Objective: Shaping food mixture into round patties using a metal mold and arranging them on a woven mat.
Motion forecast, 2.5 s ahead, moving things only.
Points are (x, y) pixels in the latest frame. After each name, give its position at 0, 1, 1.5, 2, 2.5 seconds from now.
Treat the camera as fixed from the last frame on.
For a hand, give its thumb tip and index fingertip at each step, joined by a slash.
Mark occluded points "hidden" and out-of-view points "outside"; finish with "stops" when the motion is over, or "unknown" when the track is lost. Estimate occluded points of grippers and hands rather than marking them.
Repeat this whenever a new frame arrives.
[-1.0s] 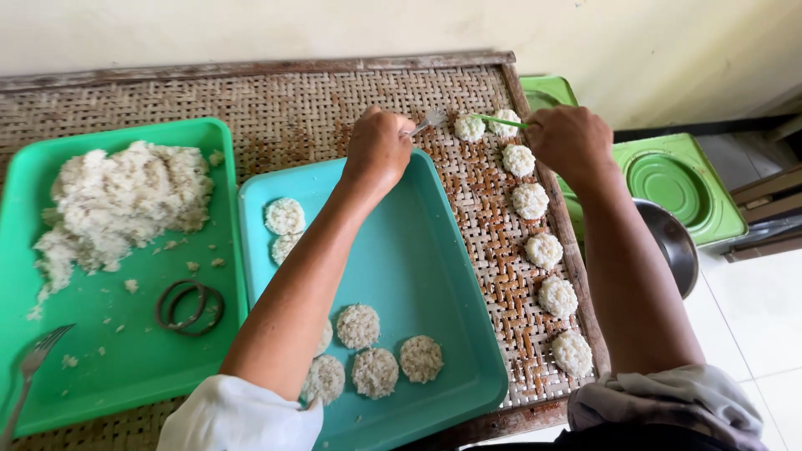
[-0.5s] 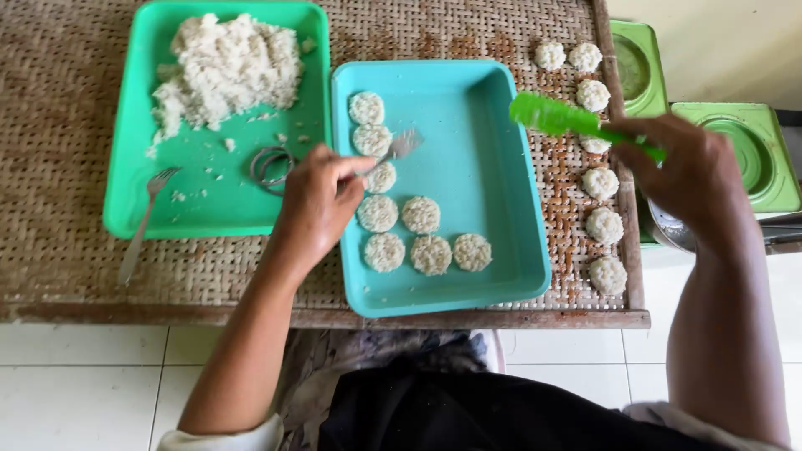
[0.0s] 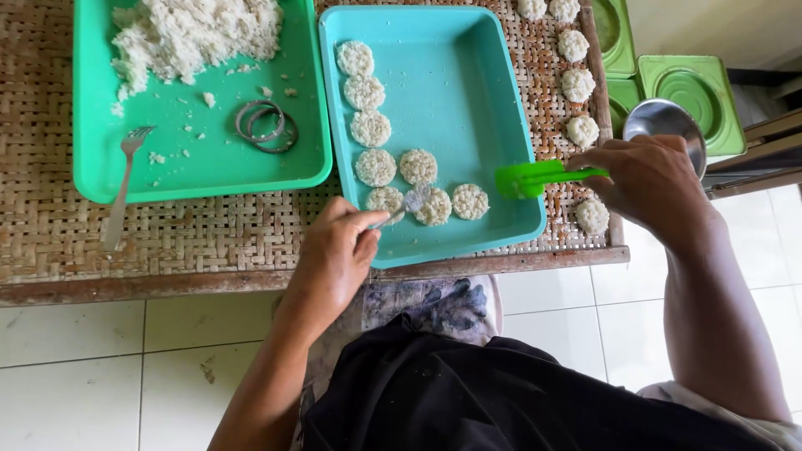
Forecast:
metal fork: (403, 209) (414, 200) (450, 128) (550, 16) (560, 22)
green plastic spatula: (549, 177) (498, 194) (575, 134) (594, 33) (601, 27)
round rice patty: (470, 200) (456, 190) (515, 121) (549, 25) (545, 31)
left hand: (376, 235)/(384, 216) (393, 227)/(402, 207) (419, 160)/(435, 138) (526, 29)/(540, 15) (536, 37)/(547, 29)
right hand: (586, 177)/(571, 166) (536, 208)/(527, 200) (597, 163)/(592, 140) (620, 55)/(616, 42) (632, 45)/(622, 33)

